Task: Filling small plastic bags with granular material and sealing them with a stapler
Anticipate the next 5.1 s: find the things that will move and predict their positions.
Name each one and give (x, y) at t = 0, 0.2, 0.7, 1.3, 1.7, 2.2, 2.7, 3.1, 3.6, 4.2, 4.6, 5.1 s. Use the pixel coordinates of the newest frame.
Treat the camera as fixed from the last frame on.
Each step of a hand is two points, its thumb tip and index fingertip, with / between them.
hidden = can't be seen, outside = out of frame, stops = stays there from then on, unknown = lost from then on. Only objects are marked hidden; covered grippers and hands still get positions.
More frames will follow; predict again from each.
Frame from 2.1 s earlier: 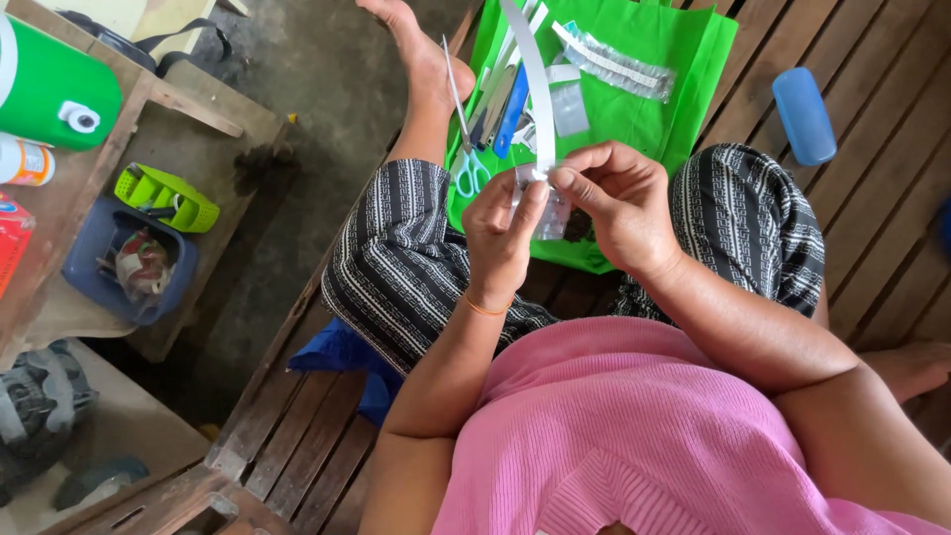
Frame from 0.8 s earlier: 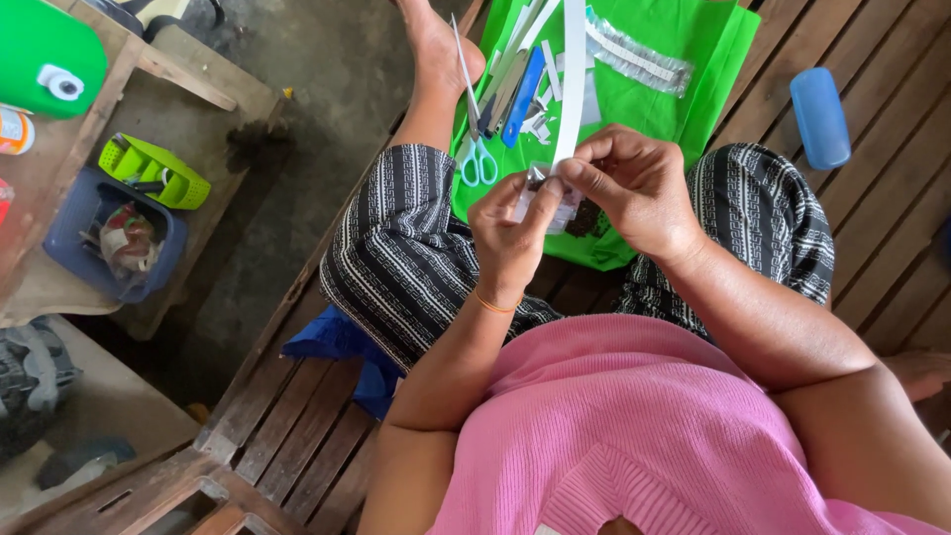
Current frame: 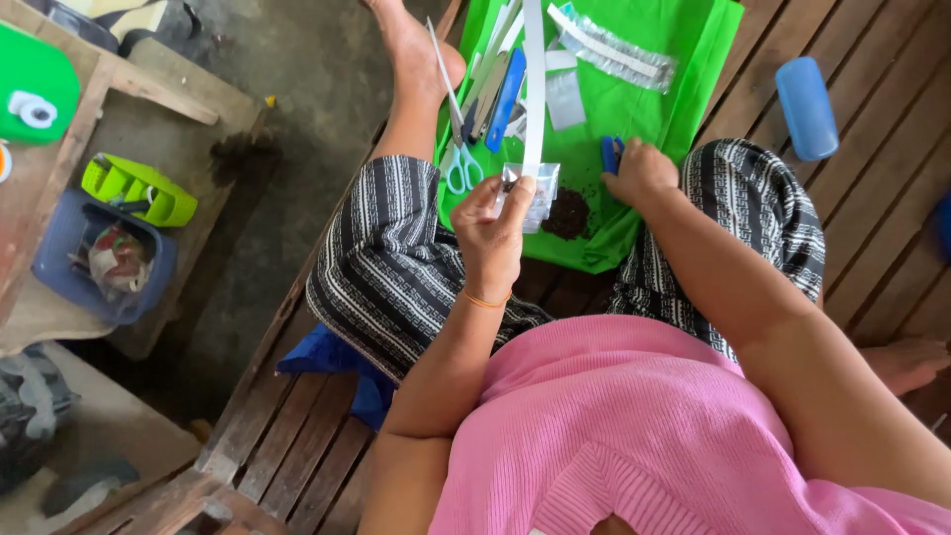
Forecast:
white paper strip with small packets: (532, 156) (532, 154) (549, 159) (546, 173) (543, 179) (544, 184) (537, 191) (542, 191) (547, 183) (539, 185) (548, 163) (566, 159)
small blue stapler: (612, 155) (607, 157) (580, 106) (568, 116) (565, 119) (564, 122) (549, 128) (552, 128) (566, 124) (553, 128) (565, 151) (580, 154)
left hand: (527, 183)/(529, 175) (527, 186)/(529, 176) (543, 186)/(549, 178) (543, 185)/(546, 179) (540, 186)/(544, 179) (550, 189)/(552, 190) (538, 194)/(542, 195) (544, 193)/(550, 191) (543, 194)/(558, 190) (540, 181)/(553, 193) (570, 204)/(545, 206) (580, 206)/(553, 208)
right hand: (602, 179)/(638, 153) (607, 167)/(631, 151) (595, 105)/(571, 101) (579, 121)/(568, 112) (572, 128)/(565, 111) (570, 139)/(563, 113) (551, 150)/(545, 120) (553, 147)/(547, 122) (578, 125)/(560, 126) (560, 140)/(549, 120) (572, 69)/(543, 132) (584, 66)/(572, 142)

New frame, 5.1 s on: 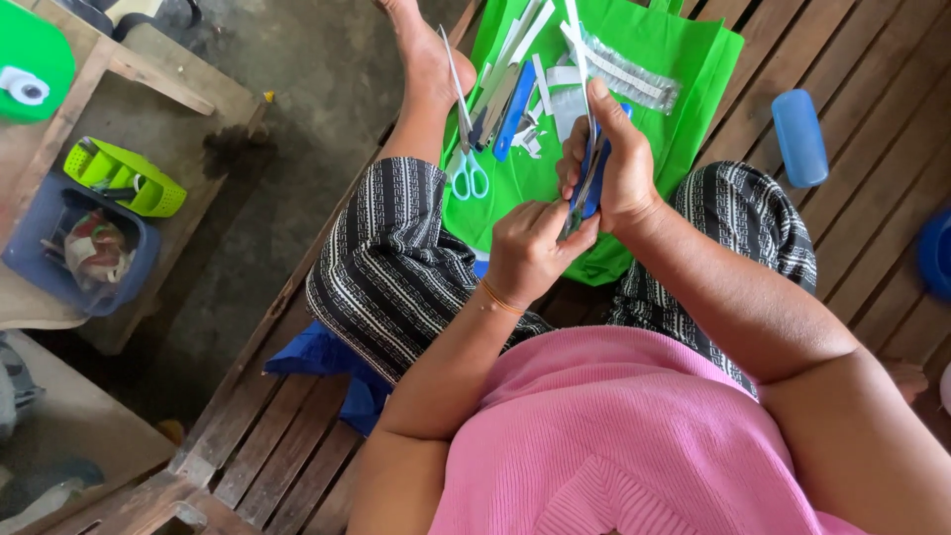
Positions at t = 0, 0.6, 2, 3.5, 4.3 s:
white paper strip with small packets: (584, 171) (535, 176) (472, 165) (462, 155) (468, 163)
small blue stapler: (597, 166) (641, 142) (644, 154) stops
small clear plastic bag: hidden hidden (576, 115) (551, 210) (547, 223)
left hand: (595, 218)/(568, 218) (551, 204)/(542, 179) (474, 190)/(468, 172) (486, 182)/(478, 165) (539, 219)/(544, 212)
right hand: (609, 81)/(590, 154) (615, 136)/(632, 123) (587, 143)/(581, 133) (576, 195)/(568, 202) (560, 215)/(554, 218)

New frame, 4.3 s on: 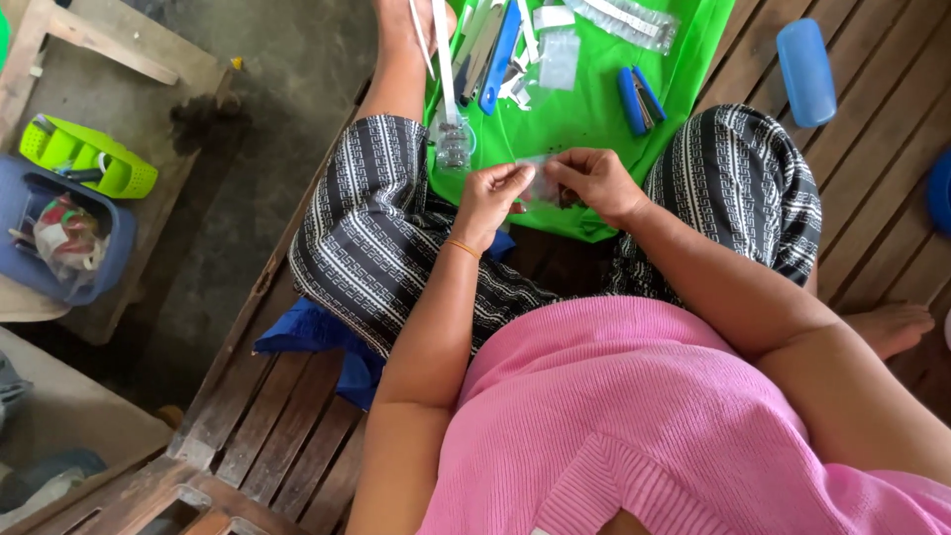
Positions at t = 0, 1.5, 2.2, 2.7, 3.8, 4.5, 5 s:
small clear plastic bag: (539, 177) (548, 163) (517, 147) (514, 150) (545, 176) stops
left hand: (530, 173)/(535, 165) (543, 172)/(541, 154) (511, 147)/(508, 140) (511, 150)/(506, 144) (537, 178)/(532, 172) stops
right hand: (553, 168)/(546, 171) (558, 159)/(549, 171) (559, 162)/(558, 150) (547, 197)/(535, 188) (559, 167)/(556, 158) (564, 169)/(561, 158) (561, 162)/(561, 152)

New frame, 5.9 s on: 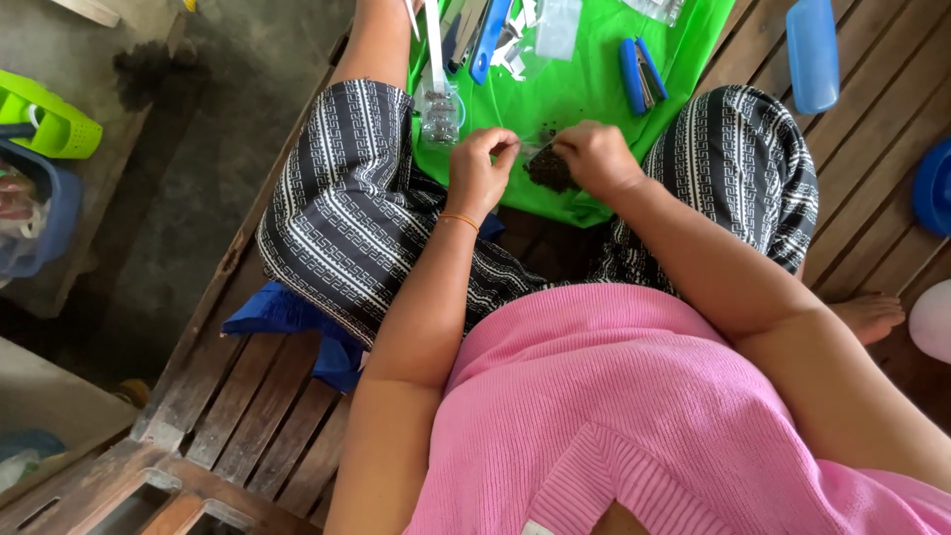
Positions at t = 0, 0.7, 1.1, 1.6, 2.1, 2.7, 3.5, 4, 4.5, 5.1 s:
small clear plastic bag: (529, 149) (535, 155) (538, 155) (539, 125) (535, 137) (535, 126) (548, 108) (539, 134) (535, 146) (538, 160)
left hand: (517, 144)/(514, 139) (524, 155)/(521, 146) (525, 153)/(522, 147) (519, 130)/(518, 119) (516, 129)/(518, 128) (525, 134)/(522, 108) (539, 125)/(531, 101) (528, 140)/(532, 133) (527, 151)/(527, 146) (523, 155)/(528, 143)
right hand: (554, 150)/(557, 145) (548, 148)/(548, 131) (547, 139)/(554, 132) (535, 159)/(544, 119) (554, 132)/(543, 131) (558, 126)/(550, 132) (570, 121)/(562, 115) (556, 137)/(548, 129) (551, 144)/(543, 130) (555, 146)/(551, 133)

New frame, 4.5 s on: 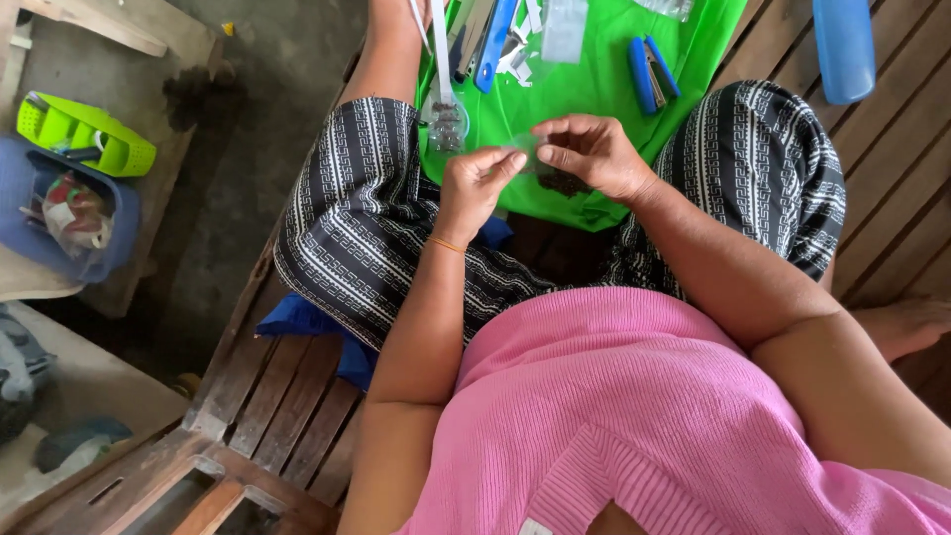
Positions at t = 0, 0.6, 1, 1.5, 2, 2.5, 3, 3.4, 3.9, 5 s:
small clear plastic bag: (529, 153) (533, 167) (531, 168) (531, 163) (533, 162) (550, 177) (538, 162) (541, 166) (525, 135) (404, 130)
left hand: (521, 159)/(522, 153) (517, 163)/(522, 150) (512, 151)/(518, 154) (522, 156)/(525, 148) (527, 160)/(527, 153) (538, 167)/(542, 148) (522, 155)/(520, 149) (523, 161)/(523, 154) (512, 146)/(514, 122) (397, 126)/(403, 123)
right hand: (545, 151)/(536, 137) (549, 153)/(545, 140) (549, 160)/(542, 153) (547, 148)/(541, 141) (538, 159)/(541, 154) (553, 152)/(539, 157) (548, 145)/(539, 134) (544, 151)/(544, 145) (547, 115)/(543, 118) (457, 100)/(471, 99)

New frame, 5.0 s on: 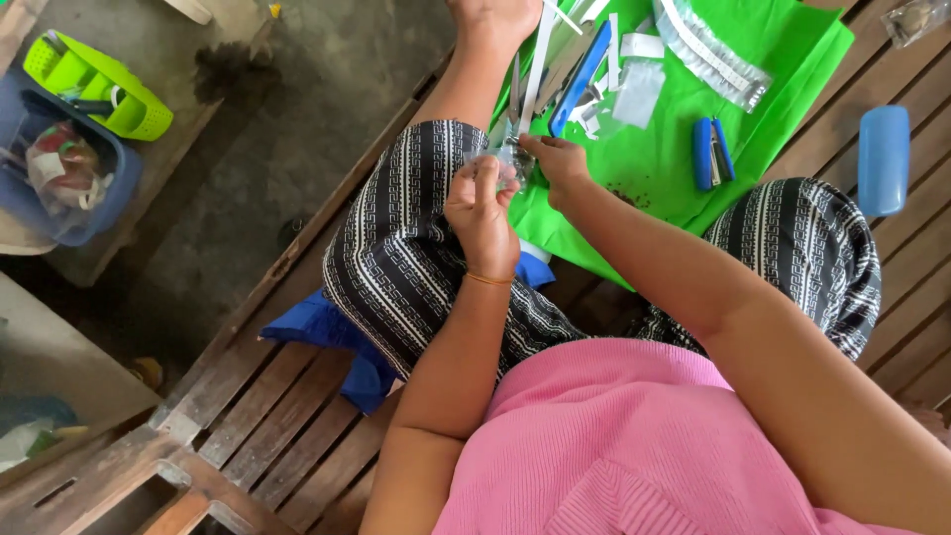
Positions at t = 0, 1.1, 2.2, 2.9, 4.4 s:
white paper strip with small packets: (523, 128) (554, 157) (563, 160) (581, 170) (564, 177)
small clear plastic bag: (493, 168) (534, 184) (551, 198) (563, 206) (549, 205)
left hand: (489, 163)/(493, 160) (543, 175)/(545, 172) (549, 189)/(549, 182) (567, 199)/(568, 194) (554, 195)/(557, 188)
right hand: (523, 140)/(532, 141) (565, 176)/(556, 169) (574, 187)/(563, 179) (590, 186)/(578, 185) (659, 341)/(678, 299)

